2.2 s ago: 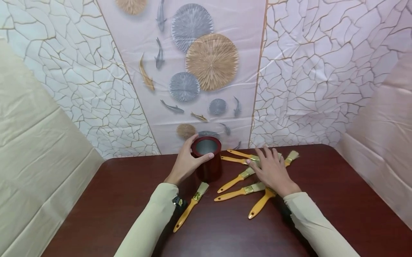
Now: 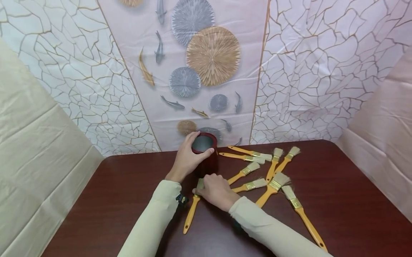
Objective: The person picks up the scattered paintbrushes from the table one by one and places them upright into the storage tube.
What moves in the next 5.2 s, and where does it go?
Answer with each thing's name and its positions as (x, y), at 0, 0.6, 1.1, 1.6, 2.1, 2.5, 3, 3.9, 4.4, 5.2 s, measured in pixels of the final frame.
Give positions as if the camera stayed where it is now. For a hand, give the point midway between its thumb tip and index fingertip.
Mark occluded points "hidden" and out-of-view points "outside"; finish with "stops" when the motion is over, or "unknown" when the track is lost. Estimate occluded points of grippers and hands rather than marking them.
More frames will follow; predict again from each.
narrow yellow-handled paintbrush: (194, 205) (220, 201) (227, 173) (230, 145) (213, 122) (202, 144) (198, 150) stops
right hand: (205, 191) (221, 188) (228, 159) (231, 133) (213, 110) (201, 137) (200, 144) (283, 140) (281, 156) (246, 160)

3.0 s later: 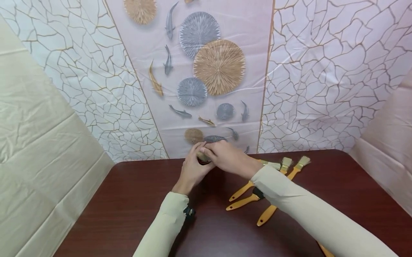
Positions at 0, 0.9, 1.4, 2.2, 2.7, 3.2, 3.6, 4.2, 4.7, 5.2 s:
narrow yellow-handled paintbrush: (249, 167) (249, 167) (249, 167) (249, 172) (252, 174) (252, 172) (252, 165) (240, 137) (215, 129) (211, 149)
right hand: (206, 151) (290, 148) (289, 164) (253, 169) (260, 166) (256, 165) (257, 157) (243, 129) (214, 119) (210, 143)

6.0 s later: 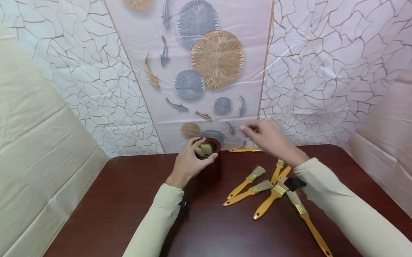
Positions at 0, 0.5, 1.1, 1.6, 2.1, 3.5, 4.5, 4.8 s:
narrow yellow-handled paintbrush: (286, 171) (286, 171) (291, 166) (294, 161) (287, 135) (212, 137) (199, 145) (199, 145)
right hand: (244, 130) (303, 154) (297, 160) (300, 153) (292, 121) (210, 122) (229, 135) (269, 142)

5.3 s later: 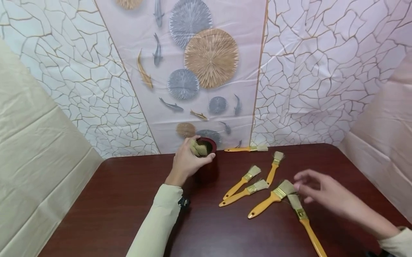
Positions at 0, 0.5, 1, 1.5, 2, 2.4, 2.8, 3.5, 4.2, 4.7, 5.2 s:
narrow yellow-handled paintbrush: (305, 223) (307, 221) (308, 205) (302, 187) (300, 186) (301, 185) (293, 166) (257, 129) (216, 115) (206, 139) (199, 142)
right hand: (297, 182) (301, 211) (305, 193) (301, 179) (297, 177) (299, 171) (292, 149) (260, 115) (219, 104) (207, 127) (204, 140)

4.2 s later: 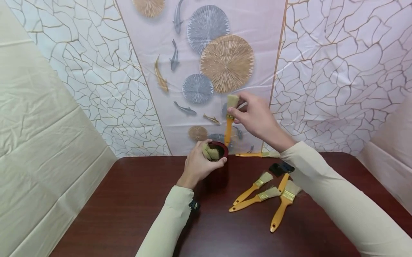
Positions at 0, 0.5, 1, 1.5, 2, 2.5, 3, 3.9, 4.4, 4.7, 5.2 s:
narrow yellow-handled paintbrush: (230, 120) (218, 143) (211, 146) stops
wide yellow-handled paintbrush: (285, 203) (285, 203) (285, 203) (285, 203) (285, 203) (285, 204) (302, 202) (302, 198) (301, 187) (292, 176) (269, 151)
right hand: (233, 109) (219, 131) (216, 144) (225, 141) (282, 150) (295, 194) (305, 192) (300, 188) (296, 171) (291, 158) (270, 134)

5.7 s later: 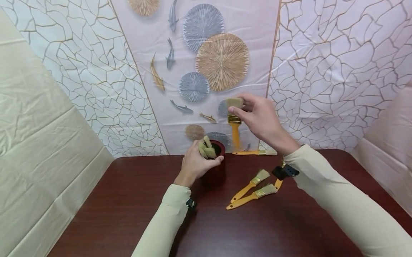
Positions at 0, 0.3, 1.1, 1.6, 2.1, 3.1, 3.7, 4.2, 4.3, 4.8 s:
wide yellow-handled paintbrush: (235, 126) (219, 127) (209, 146) (206, 147) stops
narrow yellow-handled paintbrush: (280, 179) (280, 179) (280, 179) (280, 179) (280, 179) (284, 175) (288, 176) (291, 166) (292, 162) (287, 151)
right hand: (233, 107) (218, 110) (212, 139) (216, 139) (273, 139) (290, 165) (290, 167) (295, 153) (295, 149) (286, 135)

